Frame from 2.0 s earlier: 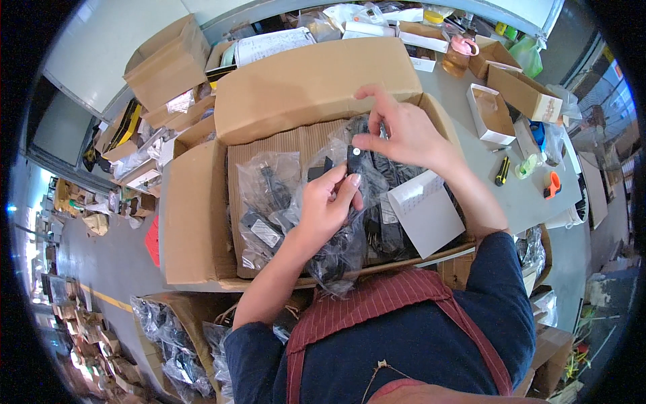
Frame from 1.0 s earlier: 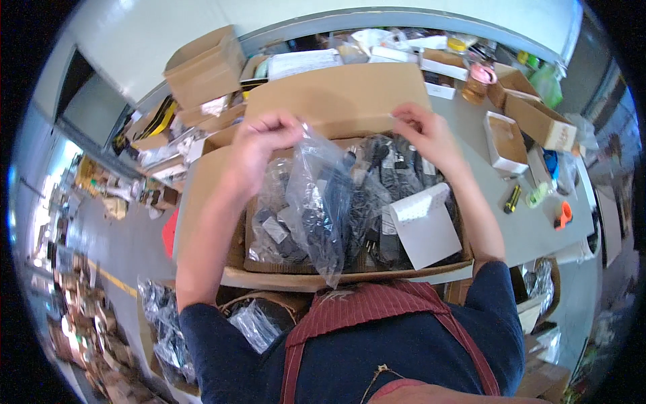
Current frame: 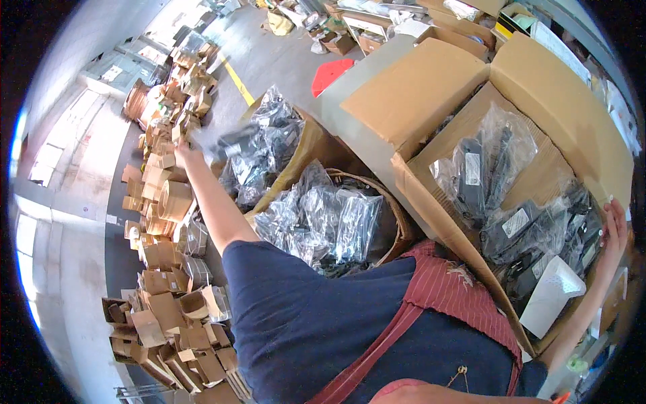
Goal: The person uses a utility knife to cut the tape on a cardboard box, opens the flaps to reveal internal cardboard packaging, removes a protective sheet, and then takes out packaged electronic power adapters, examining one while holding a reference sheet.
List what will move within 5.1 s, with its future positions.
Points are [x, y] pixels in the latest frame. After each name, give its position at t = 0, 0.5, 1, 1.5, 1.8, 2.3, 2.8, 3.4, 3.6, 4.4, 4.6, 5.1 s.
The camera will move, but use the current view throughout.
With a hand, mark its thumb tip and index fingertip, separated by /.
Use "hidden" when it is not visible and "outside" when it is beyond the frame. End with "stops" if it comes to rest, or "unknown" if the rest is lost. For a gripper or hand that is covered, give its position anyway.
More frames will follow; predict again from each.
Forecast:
black power adapter in clear plastic bag: [483, 167] [483, 167] [473, 167] [466, 172] [484, 186] [486, 191] [482, 199] [480, 203] [480, 203] [479, 206] [478, 199] [341, 80]
left hand: [179, 132]/[182, 130] [288, 40]/[292, 29] [513, 113]/[500, 107] [498, 157]/[492, 142] [523, 165]/[527, 162] [505, 172]/[517, 174] [535, 183]/[524, 179] [537, 188]/[524, 178] [536, 187]/[524, 177] [535, 197]/[530, 188] [535, 182]/[523, 175] [284, 75]/[284, 76]
right hand: [613, 212]/[614, 199] [604, 181]/[601, 163] [585, 167]/[578, 155] [572, 168]/[566, 157] [582, 169]/[576, 157] [584, 168]/[579, 156] [565, 175]/[565, 175] [554, 176]/[559, 174] [554, 177]/[558, 175] [567, 173]/[575, 184] [583, 169]/[586, 180] [595, 169]/[594, 184]

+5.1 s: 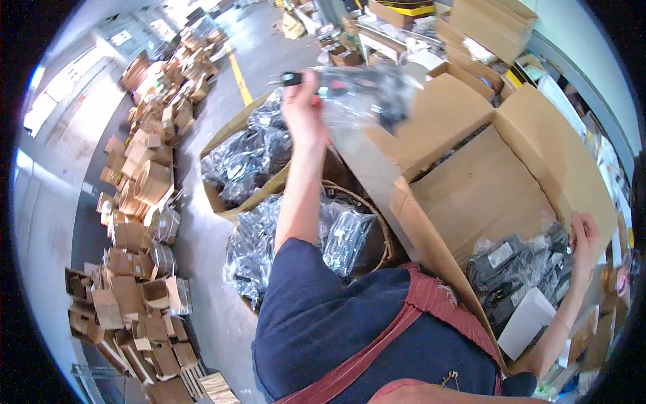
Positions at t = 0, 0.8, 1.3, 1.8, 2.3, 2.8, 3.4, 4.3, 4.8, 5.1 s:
left hand: [311, 78]/[310, 79] [522, 326]/[527, 327] [519, 320]/[523, 316] [535, 323]/[535, 318] [541, 333]/[541, 324] [542, 333]/[540, 321] [539, 333]/[536, 319] [544, 345]/[539, 324] [533, 267]/[541, 240] [507, 262]/[516, 236]
right hand: [577, 214]/[574, 227] [582, 214]/[574, 213] [585, 214]/[577, 213] [588, 215]/[581, 216] [589, 215]/[581, 211] [587, 214]/[579, 212] [586, 213]/[578, 211] [587, 217]/[580, 214] [588, 210]/[583, 205] [586, 210]/[584, 208]

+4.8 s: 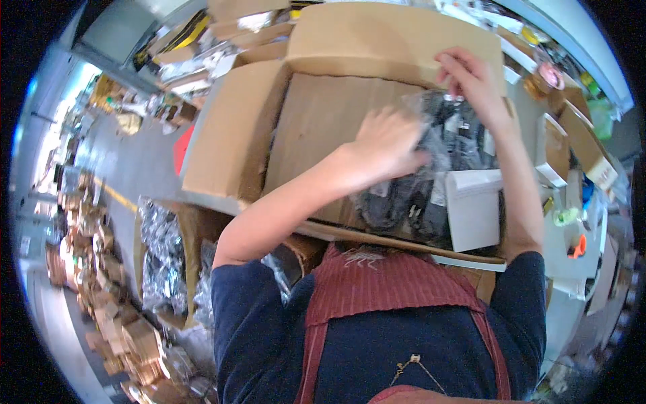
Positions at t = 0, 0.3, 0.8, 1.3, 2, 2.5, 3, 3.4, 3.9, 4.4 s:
black power adapter in clear plastic bag: [388, 195] [390, 186] [344, 158] [342, 161] [356, 182] [357, 184] [356, 187] [346, 178] [145, 226] hidden
left hand: [427, 164]/[413, 133] [401, 179]/[393, 146] [356, 105]/[346, 99] [369, 89]/[372, 91] [403, 112]/[397, 113] [404, 113]/[399, 107] [407, 120]/[406, 109] [388, 98]/[386, 100] [104, 258]/[100, 251] [143, 216]/[138, 208]
right hand: [444, 58]/[436, 58] [442, 60]/[439, 59] [440, 58]/[441, 47] [432, 79]/[427, 57] [427, 91]/[413, 62] [427, 94]/[413, 67] [433, 92]/[428, 64] [455, 74]/[453, 51] [446, 79]/[439, 61] [451, 73]/[447, 48]

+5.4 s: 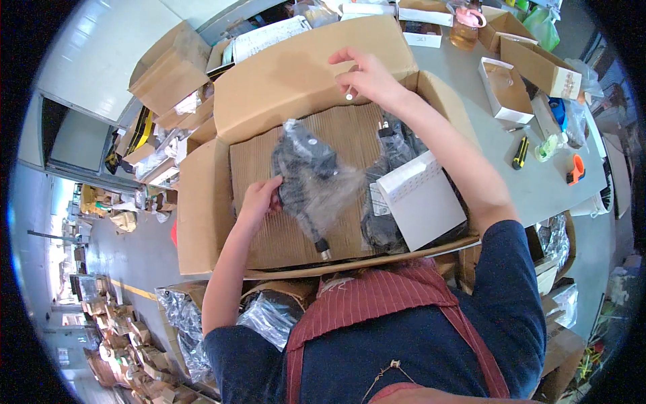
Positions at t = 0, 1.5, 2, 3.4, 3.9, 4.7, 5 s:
black power adapter in clear plastic bag: [312, 179] [265, 239] [252, 253] [235, 268] [165, 323] [163, 358] hidden
left hand: [282, 176]/[283, 187] [297, 151]/[290, 124] [304, 159]/[290, 127] [291, 171]/[284, 144] [136, 334]/[132, 320] [152, 376]/[152, 375] [152, 358]/[151, 356]
right hand: [339, 81]/[331, 64] [322, 111]/[284, 79] [321, 123]/[278, 102] [309, 121]/[302, 127] [337, 79]/[332, 89] [356, 76]/[349, 78] [342, 87]/[335, 84]

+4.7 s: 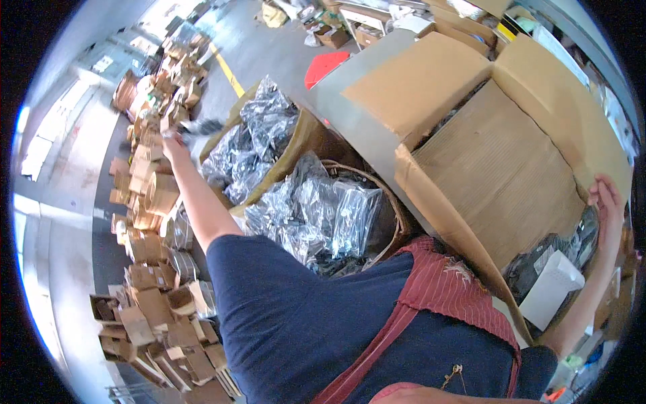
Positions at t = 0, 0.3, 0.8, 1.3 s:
white sticker sheet: [551, 289] [551, 289] [551, 289] [544, 231]
left hand: [172, 132]/[173, 131] [192, 119]/[193, 117] [535, 221]/[549, 201] [562, 182]/[559, 179]
right hand: [603, 184]/[597, 176] [600, 182]/[595, 170] [604, 179]/[599, 166] [589, 183]/[586, 176]

